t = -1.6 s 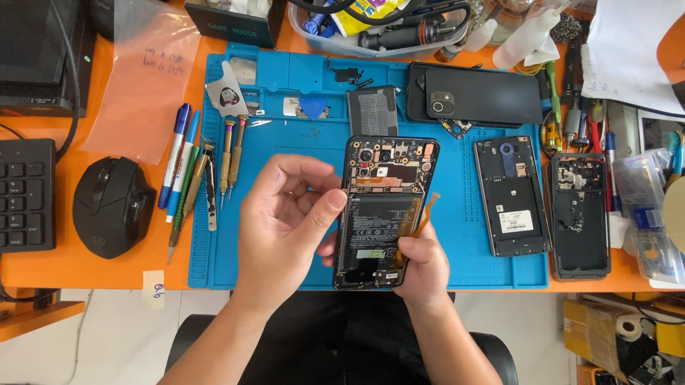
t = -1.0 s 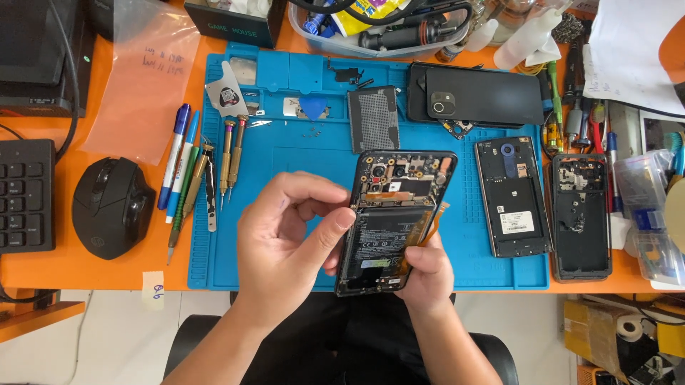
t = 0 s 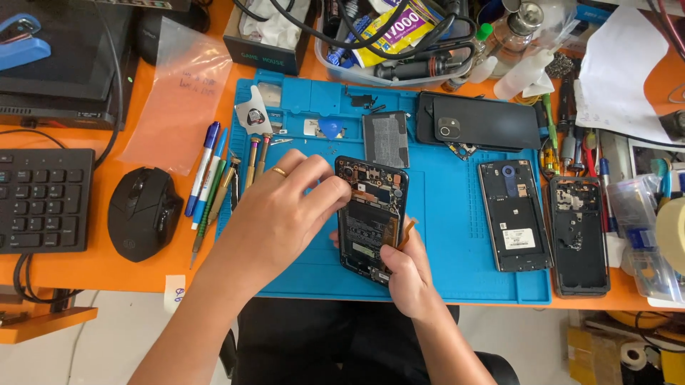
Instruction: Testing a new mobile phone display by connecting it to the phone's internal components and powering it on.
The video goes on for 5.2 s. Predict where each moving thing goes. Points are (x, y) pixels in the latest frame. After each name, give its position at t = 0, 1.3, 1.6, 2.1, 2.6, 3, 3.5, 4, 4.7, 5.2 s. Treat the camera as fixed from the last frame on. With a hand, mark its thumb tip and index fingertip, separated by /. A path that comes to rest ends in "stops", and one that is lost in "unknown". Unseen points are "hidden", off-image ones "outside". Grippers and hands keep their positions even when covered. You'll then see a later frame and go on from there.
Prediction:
black smartphone with open back: (371, 219) (395, 241) (387, 236) (387, 233) (384, 234) (392, 258) (386, 232) stops
flat black phone battery: (386, 139) (386, 139) (391, 144) (383, 132) (457, 143) (508, 145) (469, 165) (385, 224) (407, 236) (390, 242)
left hand: (344, 196)/(335, 198) (376, 174)/(373, 126) (379, 167)/(385, 117) (366, 157)/(391, 88) (361, 251)/(356, 180) (359, 281)/(368, 257) (351, 258)/(354, 192) (370, 245)/(371, 231) (351, 230)/(355, 239) (366, 250)/(367, 243)
right hand: (380, 248)/(357, 208) (407, 225)/(377, 204) (399, 213)/(380, 199) (405, 194)/(420, 178) (465, 157)/(458, 151) (508, 166)/(508, 157) (465, 174)/(477, 180) (403, 218)/(393, 217) (424, 235)/(411, 233) (420, 234)/(405, 238)

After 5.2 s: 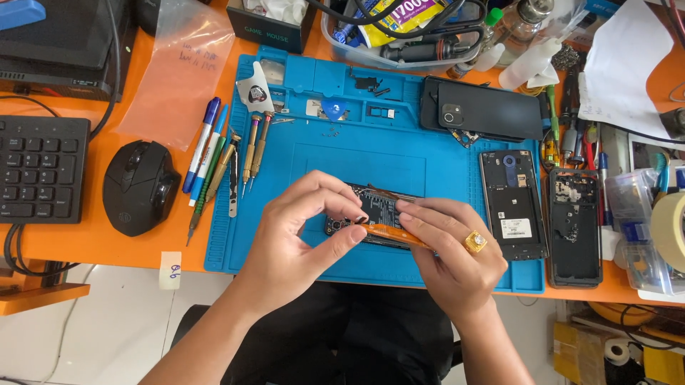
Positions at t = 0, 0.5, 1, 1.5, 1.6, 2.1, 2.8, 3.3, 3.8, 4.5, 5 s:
black smartphone with open back: (375, 221) (375, 221) (375, 221) (375, 221) (375, 221) (375, 221) (375, 221) (375, 221) (375, 221) (381, 214) (386, 203)
flat black phone battery: (390, 216) (388, 255) (386, 275) (388, 268) (389, 267) (392, 263) (394, 262) (396, 264) (390, 264) (389, 253) (400, 258)
left hand: (363, 227)/(365, 221) (356, 232)/(357, 230) (329, 250)/(331, 237) (347, 245)/(350, 228) (347, 245)/(351, 229) (351, 250)/(355, 229) (351, 254)/(355, 230) (351, 250)/(355, 231) (346, 228)/(357, 217) (340, 228)/(342, 221) (349, 222)/(351, 224)
right hand: (417, 215)/(402, 219) (394, 262)/(392, 249) (393, 274)/(386, 247) (391, 263)/(386, 245) (392, 263)/(386, 245) (395, 258)/(386, 241) (398, 257)/(387, 240) (402, 259)/(395, 240) (397, 265)/(418, 247) (379, 293)/(387, 222) (396, 281)/(379, 220)

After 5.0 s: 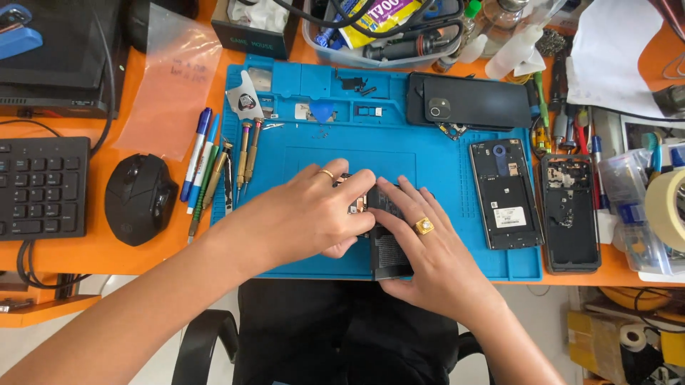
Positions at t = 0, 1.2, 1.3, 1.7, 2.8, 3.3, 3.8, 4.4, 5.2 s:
black smartphone with open back: (377, 199) (361, 229) (360, 223) (346, 226) (351, 175) (354, 168) (357, 161) (343, 119) (349, 134)
flat black phone battery: (393, 251) (392, 236) (396, 228) (386, 230) (401, 170) (397, 162) (393, 154) (392, 136) (401, 155)
left hand: (341, 218)/(342, 221) (351, 234)/(348, 228) (347, 226)/(345, 217) (337, 215)/(329, 207) (364, 187)/(356, 162) unknown
right hand: (391, 274)/(369, 215) (369, 247)/(354, 225) (365, 244)/(356, 220) (353, 234)/(353, 226) (391, 193)/(404, 163) (399, 300)/(390, 284) (364, 292)/(357, 291) (359, 270)/(351, 284) (344, 338)/(335, 357)

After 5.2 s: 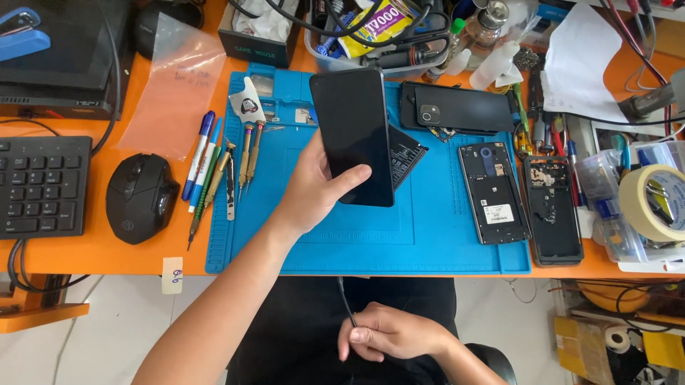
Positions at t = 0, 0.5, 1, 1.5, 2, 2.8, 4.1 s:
black smartphone with open back: (353, 137) (352, 133) (331, 155) (328, 161) (323, 155) (331, 155) (318, 326)
flat black phone battery: (404, 155) (402, 151) (366, 150) (360, 151) (360, 148) (376, 157) (394, 328)
black charging cable: (346, 299) (390, 336) (388, 229) (364, 228) (368, 224) (369, 226) (399, 247)
left hand: (367, 168)/(355, 118) (368, 166)/(355, 119) (347, 169)/(319, 132) (342, 175)/(311, 138) (342, 175)/(296, 130) (355, 182)/(304, 128) (339, 337)/(348, 335)
right hand: (351, 332)/(342, 354) (375, 345)/(349, 330) (391, 239)/(374, 221) (371, 232)/(354, 220) (377, 229)/(360, 218) (371, 231)/(375, 201) (398, 316)/(389, 309)

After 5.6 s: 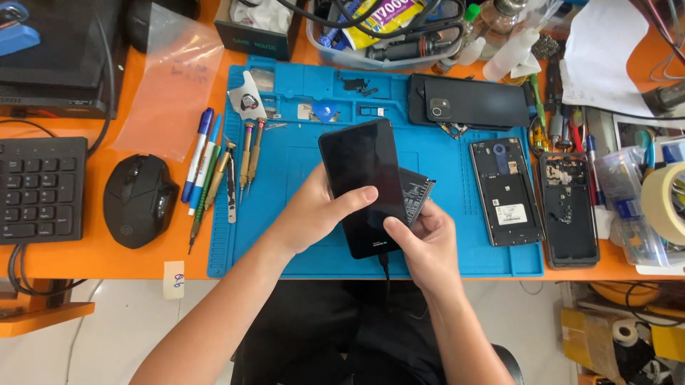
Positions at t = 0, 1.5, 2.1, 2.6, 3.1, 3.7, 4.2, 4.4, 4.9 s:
left hand: (374, 194)/(377, 160) (329, 160)/(361, 143) (335, 162)/(361, 143) (336, 160)/(360, 140) (333, 161)/(356, 142) (334, 159)/(360, 141) (338, 158)/(364, 138) (336, 160)/(360, 139) (333, 161)/(356, 140)

